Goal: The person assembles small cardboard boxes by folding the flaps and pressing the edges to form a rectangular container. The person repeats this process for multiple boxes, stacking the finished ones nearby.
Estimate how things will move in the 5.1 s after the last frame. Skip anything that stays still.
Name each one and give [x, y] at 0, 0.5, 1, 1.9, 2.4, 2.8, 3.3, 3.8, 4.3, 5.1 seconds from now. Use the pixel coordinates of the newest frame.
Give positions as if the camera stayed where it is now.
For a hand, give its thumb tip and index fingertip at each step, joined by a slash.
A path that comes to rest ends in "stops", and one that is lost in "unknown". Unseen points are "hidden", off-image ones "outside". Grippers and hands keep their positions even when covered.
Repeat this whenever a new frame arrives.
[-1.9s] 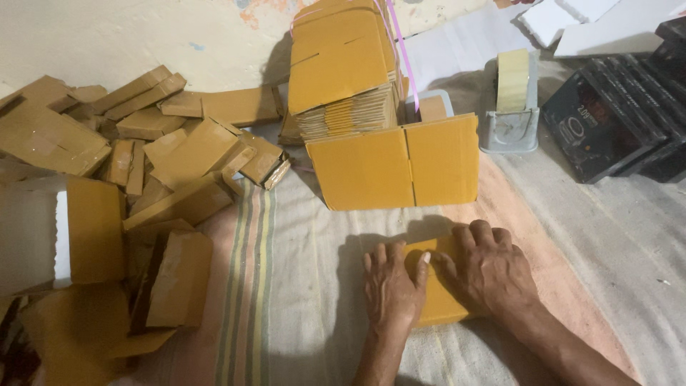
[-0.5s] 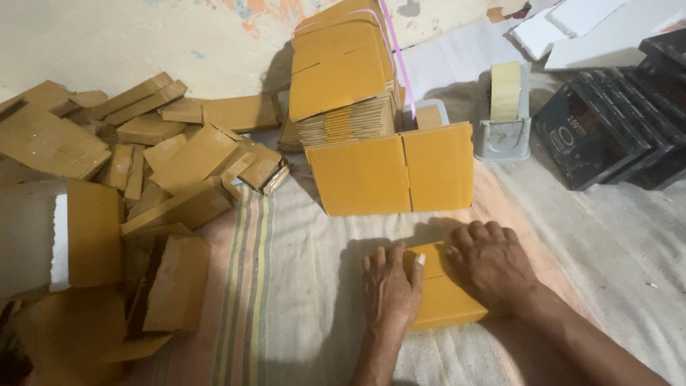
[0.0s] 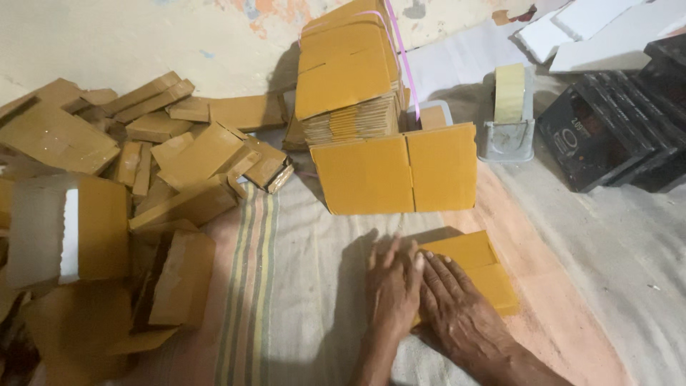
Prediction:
small yellow-brown cardboard box: [450, 279] [439, 280] [435, 277] [222, 310] hidden hidden hidden hidden hidden hidden
small yellow-brown cardboard box: [396, 172] [396, 172] [396, 172] [396, 172] [396, 172] [393, 176] [427, 243] [460, 250] [465, 251] [448, 238]
left hand: [419, 260]/[409, 243] [434, 331]/[405, 267] [405, 272]/[375, 249] [360, 262]/[375, 244] [334, 202]/[307, 194] [344, 200]/[315, 192] [342, 258]/[321, 244] [362, 275]/[364, 269] [434, 245]/[416, 266] [414, 227]/[412, 225]
right hand: [411, 331]/[418, 270] [462, 319]/[462, 248] [479, 280]/[479, 249] [360, 288]/[355, 244] [434, 213]/[460, 178] [445, 208]/[462, 181] [514, 234]/[544, 207] [494, 229]/[574, 195] [497, 237]/[580, 196] [471, 288]/[482, 245]

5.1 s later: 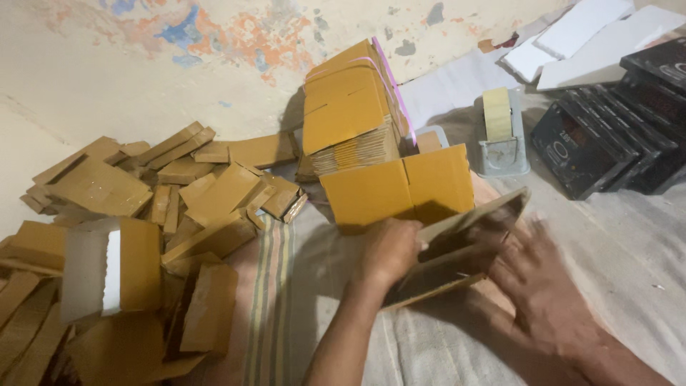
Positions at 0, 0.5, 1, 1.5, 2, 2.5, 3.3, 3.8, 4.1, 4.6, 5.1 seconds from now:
small yellow-brown cardboard box: [452, 252] [419, 254] [439, 266] [452, 272] [454, 274] [453, 276] [449, 252] [445, 262] [444, 258] [447, 265] [450, 265]
left hand: [422, 244]/[420, 242] [366, 230]/[375, 220] [384, 235]/[388, 236] [387, 228]/[389, 226] [371, 231]/[393, 218] [401, 235]/[387, 226] [413, 235]/[390, 211] [411, 278]/[393, 240] [404, 262]/[378, 227] [352, 277]/[396, 247] [391, 256]/[396, 238]
right hand: [481, 300]/[486, 256] [489, 312]/[468, 268] [494, 321]/[483, 297] [482, 221]/[471, 206] [492, 216]/[475, 202] [497, 215]/[473, 204] [476, 212]/[475, 203] [487, 267]/[489, 208] [475, 245]/[477, 200] [526, 238]/[465, 231] [488, 228]/[480, 206]

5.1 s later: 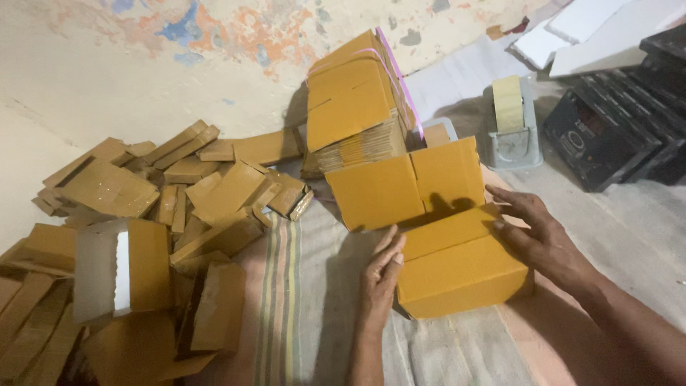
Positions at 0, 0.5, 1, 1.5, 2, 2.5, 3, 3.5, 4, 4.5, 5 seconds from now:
left hand: [400, 252]/[404, 234] [405, 246]/[401, 224] [403, 244]/[401, 221] [397, 245]/[392, 223] [435, 224]/[425, 216] [433, 219]/[424, 227] [435, 219]/[427, 230] [436, 220]/[428, 230] [438, 220]/[424, 224] stops
right hand: [500, 223]/[490, 199] [501, 222]/[501, 205] [425, 245]/[430, 208] [436, 233]/[443, 195] [445, 231]/[445, 197] [443, 230]/[457, 227] [444, 224]/[468, 221] [445, 230]/[456, 208] [471, 263]/[482, 215] [458, 240]/[472, 196] [458, 226]/[476, 187]

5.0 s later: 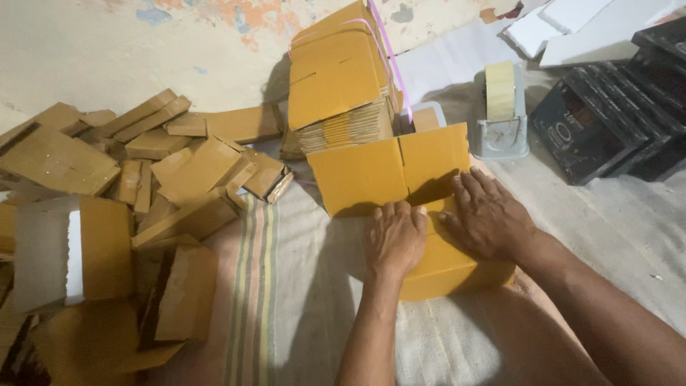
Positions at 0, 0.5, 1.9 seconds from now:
left hand: [420, 207]/[405, 212] [419, 209]/[406, 208] [412, 216]/[392, 198]
right hand: [441, 215]/[461, 176] [447, 233]/[465, 191] [436, 225]/[449, 188]

